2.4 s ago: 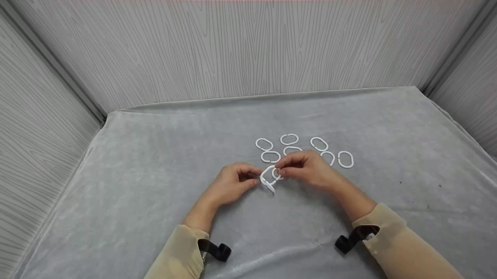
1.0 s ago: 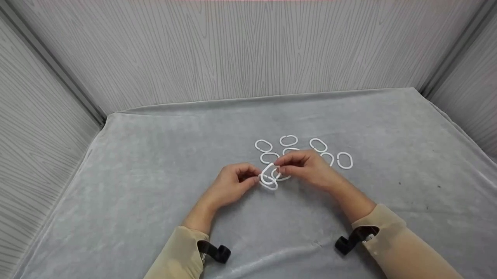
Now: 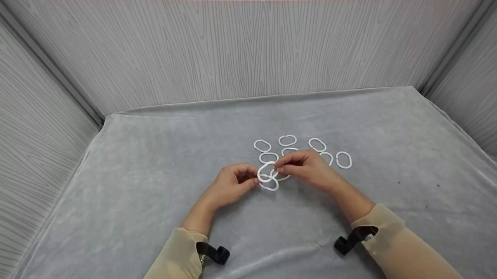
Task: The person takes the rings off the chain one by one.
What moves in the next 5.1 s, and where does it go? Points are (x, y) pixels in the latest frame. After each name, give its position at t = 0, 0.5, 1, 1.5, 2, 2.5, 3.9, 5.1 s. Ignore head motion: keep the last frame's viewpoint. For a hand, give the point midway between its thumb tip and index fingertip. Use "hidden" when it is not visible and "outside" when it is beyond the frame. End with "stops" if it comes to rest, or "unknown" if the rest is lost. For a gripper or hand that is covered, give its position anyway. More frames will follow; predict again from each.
white plastic oval ring: (266, 172) (266, 173) (266, 173) (265, 173) (265, 174) (266, 174) (267, 171) (285, 174)
right hand: (274, 165) (274, 166) (274, 166) (274, 166) (273, 167) (273, 167) (274, 164) (290, 168)

